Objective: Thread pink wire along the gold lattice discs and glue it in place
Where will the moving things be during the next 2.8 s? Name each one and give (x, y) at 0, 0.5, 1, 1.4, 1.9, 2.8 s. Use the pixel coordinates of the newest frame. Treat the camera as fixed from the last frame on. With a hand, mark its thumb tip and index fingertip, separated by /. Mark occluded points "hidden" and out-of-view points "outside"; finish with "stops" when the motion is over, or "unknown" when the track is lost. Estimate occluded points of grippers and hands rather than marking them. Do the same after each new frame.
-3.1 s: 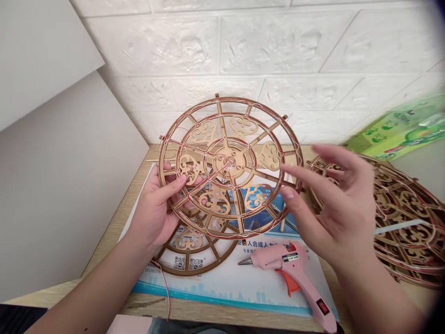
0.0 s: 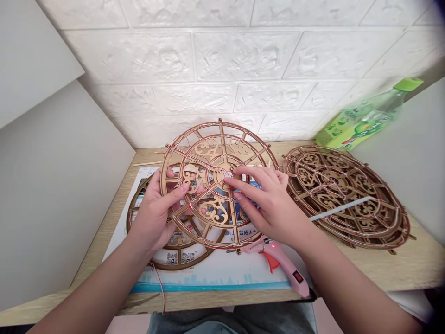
gold lattice disc threaded with pink wire: (222, 182) (222, 182) (217, 178) (206, 168) (203, 161) (216, 178)
pink hot glue gun: (277, 254) (277, 254) (277, 254) (277, 254) (273, 248) (320, 264)
left hand: (194, 186)/(174, 177) (192, 186)/(173, 177) (189, 185)/(170, 176) (175, 178)/(157, 169) (168, 169)/(161, 162) (167, 176)/(161, 163)
right hand: (239, 192)/(225, 182) (237, 194)/(230, 194) (233, 199)/(230, 200) (285, 170)/(279, 173) (277, 267)/(289, 265) (304, 278)/(311, 262)

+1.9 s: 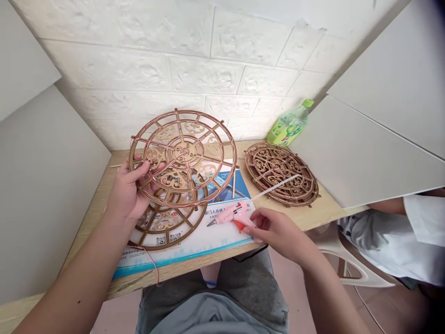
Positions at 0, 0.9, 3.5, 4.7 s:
gold lattice disc threaded with pink wire: (183, 156) (195, 166) (212, 218) (211, 218)
pink hot glue gun: (240, 214) (264, 213) (270, 216) (259, 220)
left hand: (154, 163)/(146, 158) (154, 167)/(146, 159) (212, 214)/(207, 198) (210, 207)/(211, 194)
right hand: (244, 228)/(252, 227) (259, 228)/(264, 220) (258, 220)/(247, 228) (245, 223)/(247, 236)

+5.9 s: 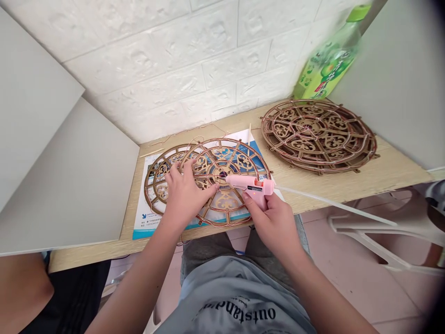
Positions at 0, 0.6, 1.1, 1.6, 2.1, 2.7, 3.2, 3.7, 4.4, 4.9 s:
left hand: (215, 185)/(194, 161) (214, 186)/(197, 169) (214, 186)/(197, 171) (214, 186)/(197, 172) stops

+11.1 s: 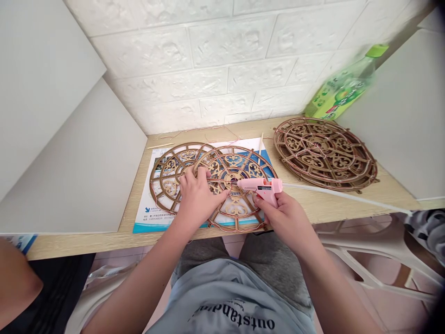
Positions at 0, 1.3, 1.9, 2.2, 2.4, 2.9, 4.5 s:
pink hot glue gun: (263, 187) (263, 188) (263, 188) (263, 188) (264, 188) (271, 189) (305, 197)
left hand: (223, 191)/(208, 177) (223, 191)/(209, 178) (223, 191)/(208, 179) (223, 191)/(208, 178) (223, 191)/(208, 178) (223, 191)/(208, 178) (202, 161)/(204, 162)
right hand: (255, 197)/(261, 206) (254, 197)/(258, 205) (254, 197)/(261, 209) (254, 197)/(261, 209) (254, 198)/(262, 210) (259, 198)/(264, 206) (291, 204)/(298, 216)

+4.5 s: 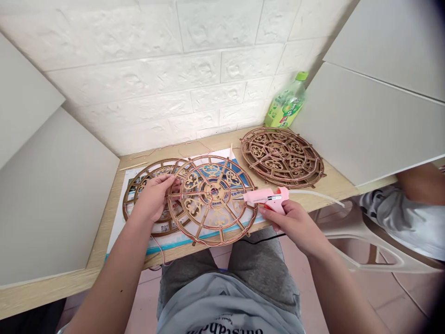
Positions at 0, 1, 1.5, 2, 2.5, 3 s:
gold lattice disc threaded with pink wire: (213, 196) (221, 146) (283, 148) (286, 152) stops
pink hot glue gun: (270, 199) (264, 198) (257, 199) (257, 199) (258, 198) (264, 194)
left hand: (176, 177)/(178, 178) (178, 145)/(181, 140) (256, 129)/(256, 135) (247, 142)/(243, 139) (258, 153)/(254, 143) (185, 167)/(188, 168)

